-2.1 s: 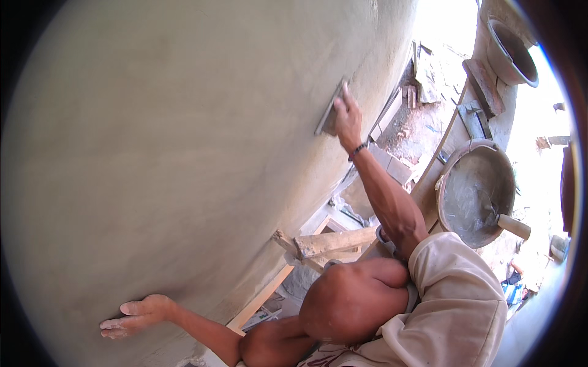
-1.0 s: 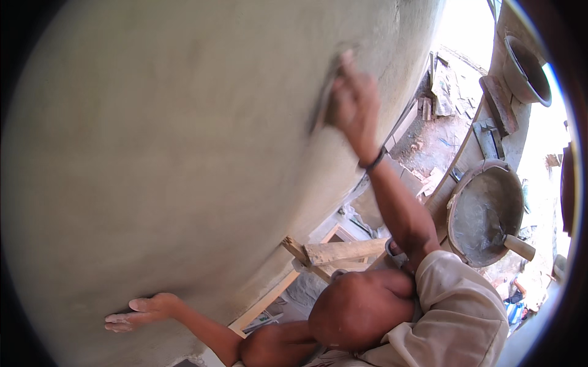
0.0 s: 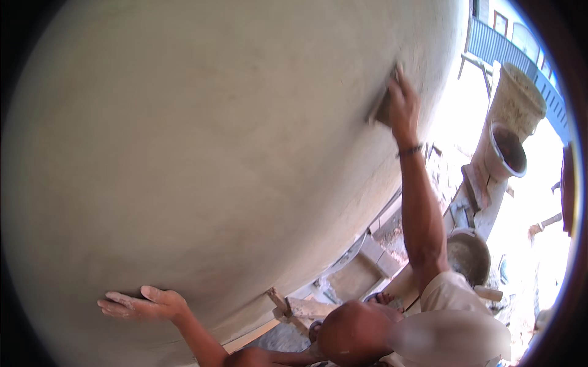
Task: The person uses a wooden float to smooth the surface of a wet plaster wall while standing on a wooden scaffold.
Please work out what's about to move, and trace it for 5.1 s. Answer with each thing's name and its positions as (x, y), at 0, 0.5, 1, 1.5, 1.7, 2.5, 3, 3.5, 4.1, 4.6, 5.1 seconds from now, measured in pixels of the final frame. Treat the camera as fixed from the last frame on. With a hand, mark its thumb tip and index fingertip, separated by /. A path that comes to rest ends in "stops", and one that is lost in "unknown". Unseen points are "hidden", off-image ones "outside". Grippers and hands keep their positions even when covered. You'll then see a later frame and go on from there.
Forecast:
rectangular plastering float: (383, 97) (321, 15) (257, 88) outside outside hidden (63, 28) (77, 116) (167, 82) outside hidden
left hand: (140, 289)/(107, 292) (145, 285)/(111, 291) (174, 255)/(100, 244) (61, 204)/(11, 213) (75, 198)/(24, 214) (79, 215)/(28, 238) (78, 239)/(42, 247) (89, 233)/(53, 230) (54, 292)/(35, 290) (68, 276)/(39, 270) (75, 230)/(39, 223)
right hand: (392, 83)/(399, 67) (323, 11)/outside (268, 106)/(228, 66) unknown

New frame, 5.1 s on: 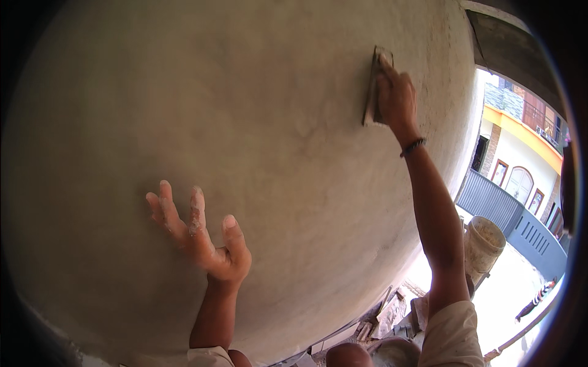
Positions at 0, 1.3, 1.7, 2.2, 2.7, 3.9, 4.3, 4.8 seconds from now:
rectangular plastering float: (377, 87) (336, 37) (318, 57) outside (316, 191) (338, 70) (288, 193) (380, 162)
left hand: (224, 217)/(195, 188) (228, 222)/(217, 193) (242, 228)/(228, 199) (249, 232)/(239, 205) (194, 237)/(174, 208) (223, 225)/(211, 200) (222, 234)/(215, 210) (216, 240)/(212, 215)
right hand: (381, 76)/(382, 57) (334, 23)/(329, 2) (320, 47)/(308, 22) outside (319, 198)/(305, 180) (337, 57)/(330, 34) (299, 209)/(273, 195) (384, 156)/(386, 138)

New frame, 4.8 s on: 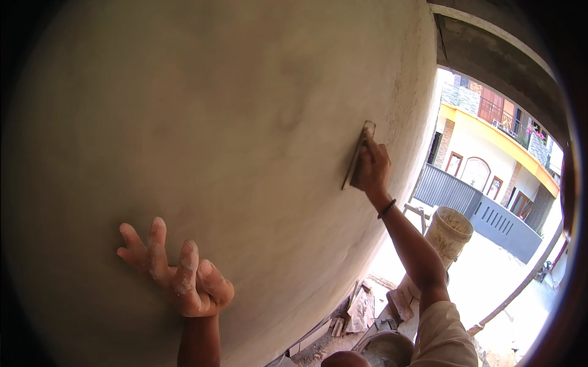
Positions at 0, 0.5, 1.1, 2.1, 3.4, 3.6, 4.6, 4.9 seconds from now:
rectangular plastering float: (360, 157) (368, 114) (357, 127) (392, 67) (324, 238) (266, 297) (298, 350) (308, 358)
left hand: (192, 267)/(183, 235) (192, 262)/(174, 230) (196, 244)/(186, 215) (198, 255)/(185, 224) (217, 223)/(216, 218) (216, 228)/(216, 220) (271, 352)/(283, 342) (284, 356)/(295, 346)
right hand: (364, 150)/(366, 131) (372, 106)/(373, 87) (358, 122)/(358, 100) (397, 55)/(394, 47) (331, 234)/(339, 215) (264, 308)/(265, 286) (301, 349)/(306, 334) (309, 361)/(309, 344)

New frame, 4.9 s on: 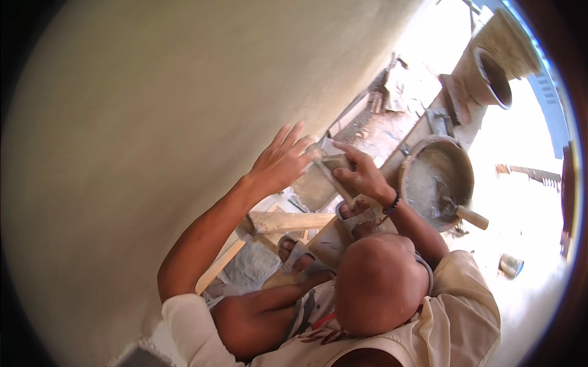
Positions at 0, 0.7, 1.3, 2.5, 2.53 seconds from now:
rectangular plastering float: (334, 168) (356, 183) (359, 193) (433, 106) (429, 109)
left hand: (301, 170)/(314, 151) (327, 178)/(332, 172) (324, 189)/(326, 184) (374, 150)/(364, 146) (369, 160)/(361, 153)
right hand: (337, 173)/(334, 145) (355, 180)/(347, 152) (358, 183)/(348, 157) (433, 92)/(432, 73) (431, 99)/(430, 79)

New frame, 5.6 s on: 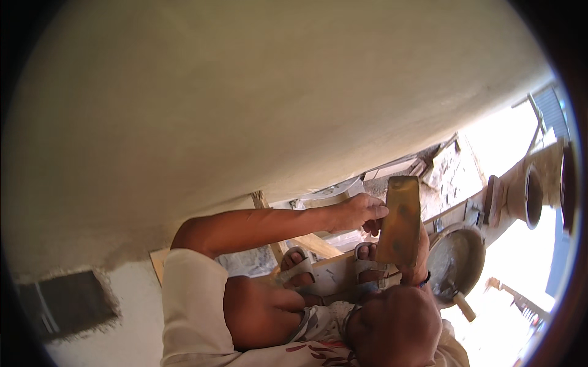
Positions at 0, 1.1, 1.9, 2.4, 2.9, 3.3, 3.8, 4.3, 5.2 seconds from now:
rectangular plastering float: (401, 220) (334, 126) (307, 140) (330, 133) (312, 138) (318, 144) (277, 163) (295, 186) (334, 204)
left hand: (389, 208)/(384, 224) (308, 216)/(307, 215) (309, 223)/(305, 217) (300, 231)/(298, 224) (310, 218)/(309, 211) (302, 227)/(298, 221) (301, 229)/(295, 223) (293, 246)/(291, 240) (206, 201)/(218, 191)
right hand: (400, 224)/(397, 213) (326, 139)/(343, 111) (298, 156)/(309, 127) (319, 147)/(338, 119) (305, 155)/(315, 126) (310, 154)/(327, 128) (271, 179)/(276, 155) (301, 195)/(291, 178) (334, 204)/(346, 180)

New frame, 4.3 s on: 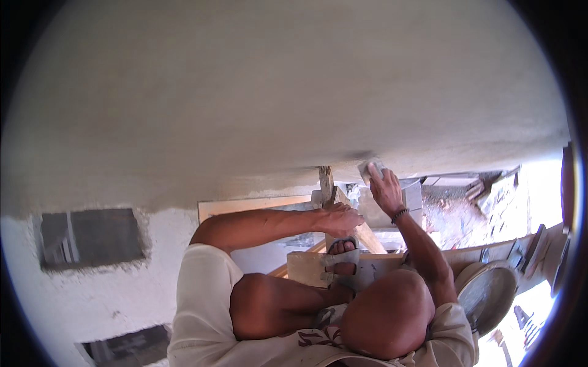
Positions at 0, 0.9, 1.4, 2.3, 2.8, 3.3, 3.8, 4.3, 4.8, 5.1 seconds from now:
rectangular plastering float: (371, 172) (406, 202) (403, 211) (480, 324) (466, 309) (463, 319) (481, 324) (440, 207) (355, 155) (365, 171)
left hand: (352, 232)/(352, 225) (276, 162)/(290, 156) (287, 164)/(298, 160) (376, 207)/(380, 207) (376, 209)/(380, 208) (375, 212)/(378, 210) (383, 218)/(386, 217) (381, 225)/(384, 224) (369, 224)/(373, 227) (368, 223)/(373, 224)
right hand: (374, 182)/(369, 162) (407, 202)/(423, 181) (405, 210)/(420, 190) (493, 321)/(487, 317) (479, 304)/(472, 306) (476, 311)/(470, 309) (497, 314)/(493, 300) (445, 225)/(458, 188) (350, 169)/(354, 144) (359, 182)/(364, 157)

